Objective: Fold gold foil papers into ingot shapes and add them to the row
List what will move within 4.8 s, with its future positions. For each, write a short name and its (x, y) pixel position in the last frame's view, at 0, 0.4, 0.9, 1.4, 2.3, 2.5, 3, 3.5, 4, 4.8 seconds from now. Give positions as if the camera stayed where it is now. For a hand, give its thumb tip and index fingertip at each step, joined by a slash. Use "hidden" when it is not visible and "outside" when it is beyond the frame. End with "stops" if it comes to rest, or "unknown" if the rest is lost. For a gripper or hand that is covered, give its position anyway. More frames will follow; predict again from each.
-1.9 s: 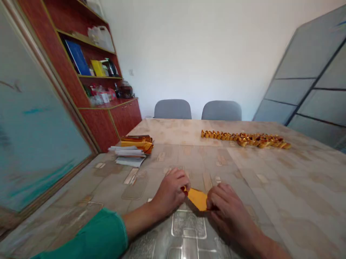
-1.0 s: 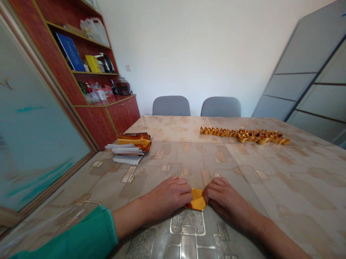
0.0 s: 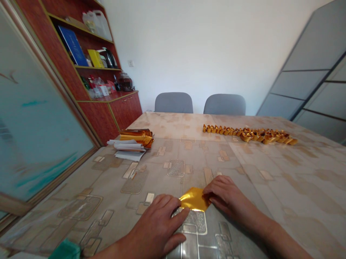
gold foil paper: (194, 199) (192, 199) (194, 197) (196, 196) (191, 190) (193, 194) (198, 200) (197, 202) (195, 201) (192, 197)
left hand: (185, 237)/(189, 215) (187, 243)/(190, 215) (195, 258)/(191, 213) (183, 212)/(191, 201) (181, 190)/(187, 192) (183, 196)/(190, 197) (189, 214)/(193, 213) (191, 218)/(195, 212) (185, 214)/(191, 213) (181, 210)/(188, 212)
right hand: (207, 196)/(205, 201) (201, 201)/(190, 198) (215, 202)/(204, 200) (208, 194)/(202, 190) (207, 181)/(206, 184) (210, 185)/(211, 189) (212, 190)/(212, 197) (206, 204)/(205, 206) (207, 198)/(202, 203) (201, 189)/(196, 192)

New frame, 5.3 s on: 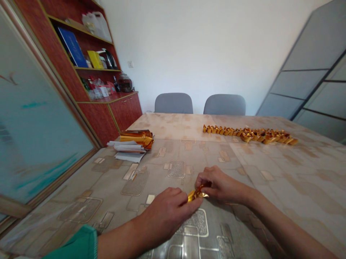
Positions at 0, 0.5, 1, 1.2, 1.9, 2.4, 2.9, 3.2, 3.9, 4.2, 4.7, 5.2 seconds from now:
gold foil paper: (196, 195) (196, 200) (194, 198) (193, 198) (196, 202) (194, 195) (197, 194) (192, 199) stops
left hand: (189, 212)/(199, 201) (182, 214)/(189, 215) (182, 216)/(190, 216) (182, 217)/(189, 217) (179, 214)/(189, 215) (187, 210)/(199, 203) (188, 213)/(199, 204) (182, 213)/(191, 213) (182, 212)/(190, 212) (185, 212)/(191, 208) stops
right hand: (202, 190)/(200, 191) (206, 199)/(208, 200) (204, 191)/(204, 194) (203, 190)/(202, 192) (209, 200)/(212, 202) (204, 192)/(201, 192) (204, 195)/(204, 194) (200, 193)/(200, 195) (202, 193)/(201, 194) (203, 195)/(200, 196) (202, 195)/(201, 194) (202, 195)/(201, 193)

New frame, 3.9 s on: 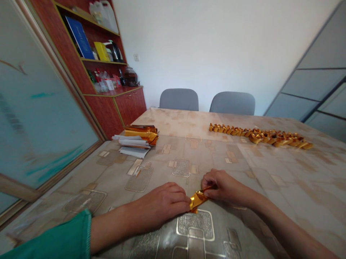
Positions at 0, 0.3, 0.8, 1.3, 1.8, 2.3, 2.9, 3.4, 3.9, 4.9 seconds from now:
gold foil paper: (198, 200) (199, 200) (199, 200) (199, 200) (200, 199) (198, 200) (200, 196) (199, 197) (201, 198) (198, 251)
left hand: (188, 213)/(195, 213) (190, 213)/(196, 209) (191, 214)/(197, 211) (192, 214)/(194, 211) (192, 213)/(195, 211) (190, 215)/(197, 212) (187, 215)/(196, 213) (184, 214)/(196, 212) (185, 216)/(197, 212) outside
right hand: (208, 194)/(206, 195) (208, 196)/(206, 197) (208, 196)/(206, 195) (207, 196)/(206, 194) (207, 194)/(204, 187) (208, 205)/(200, 194) (213, 234)/(201, 201) (206, 242)/(193, 203) (219, 221)/(206, 196) outside/(191, 252)

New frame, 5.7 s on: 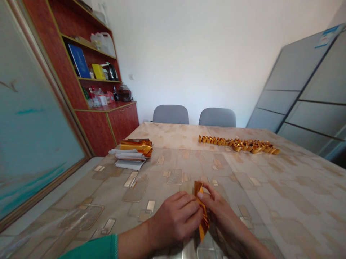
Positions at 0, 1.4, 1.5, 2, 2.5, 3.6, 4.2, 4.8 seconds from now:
gold foil paper: (202, 211) (197, 205) (194, 192) (193, 188) (186, 182) (185, 177) (187, 178) (187, 180)
left hand: (202, 217)/(204, 214) (200, 196)/(190, 196) (196, 188)/(188, 189) (194, 184)/(186, 187) (183, 178)/(181, 177) (189, 182)/(183, 179) (191, 184)/(185, 184) (192, 184)/(188, 187)
right hand: (197, 192)/(195, 184) (198, 165)/(196, 179) (201, 164)/(193, 172) (190, 174)/(195, 183) (192, 190)/(185, 187) (191, 185)/(192, 190) (190, 181)/(194, 187) (187, 190)/(195, 195)

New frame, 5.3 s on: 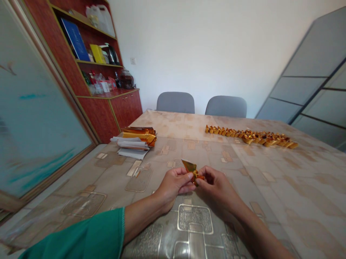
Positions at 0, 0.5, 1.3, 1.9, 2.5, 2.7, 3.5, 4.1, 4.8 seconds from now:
gold foil paper: (192, 171) (189, 167) (190, 168) (192, 170) (195, 176) (198, 171) (198, 181) (194, 175) (197, 176)
left hand: (196, 174)/(191, 176) (193, 167)/(189, 168) (195, 170)/(193, 170) (197, 172)/(194, 173) (198, 175)/(192, 175) (195, 173)/(198, 175) (198, 174)/(191, 173) (196, 172)/(190, 172) (201, 175)/(198, 175)
right hand: (196, 181)/(198, 182) (195, 174)/(198, 179) (196, 173)/(203, 182) (191, 180)/(193, 182) (197, 177)/(196, 177) (199, 173)/(200, 176) (199, 188)/(192, 185) (197, 180)/(200, 186) (198, 181)/(203, 185)

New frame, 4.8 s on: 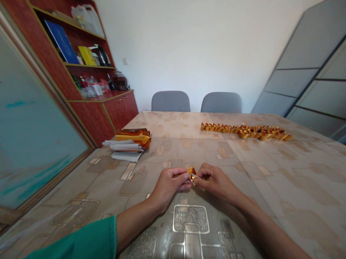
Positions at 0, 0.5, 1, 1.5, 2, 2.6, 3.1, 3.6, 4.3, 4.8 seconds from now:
gold foil paper: (192, 176) (192, 175) (192, 173) (193, 175) (192, 174) (192, 172) (191, 172) (193, 174) (191, 172) (187, 167)
left hand: (195, 174)/(193, 174) (195, 177)/(193, 177) (194, 175)/(192, 174) (195, 176)/(193, 175) (193, 173)/(189, 174) (194, 174)/(188, 175) (195, 175)/(188, 176) (194, 175)/(189, 176) (192, 171)/(188, 172) (188, 168)/(184, 167)
right hand: (194, 180)/(199, 184) (193, 181)/(197, 188) (194, 180)/(197, 179) (192, 178)/(197, 172) (194, 175)/(199, 179) (193, 175)/(199, 182) (192, 176)/(198, 182) (193, 176)/(195, 177) (192, 179)/(194, 182) (193, 180)/(195, 171)

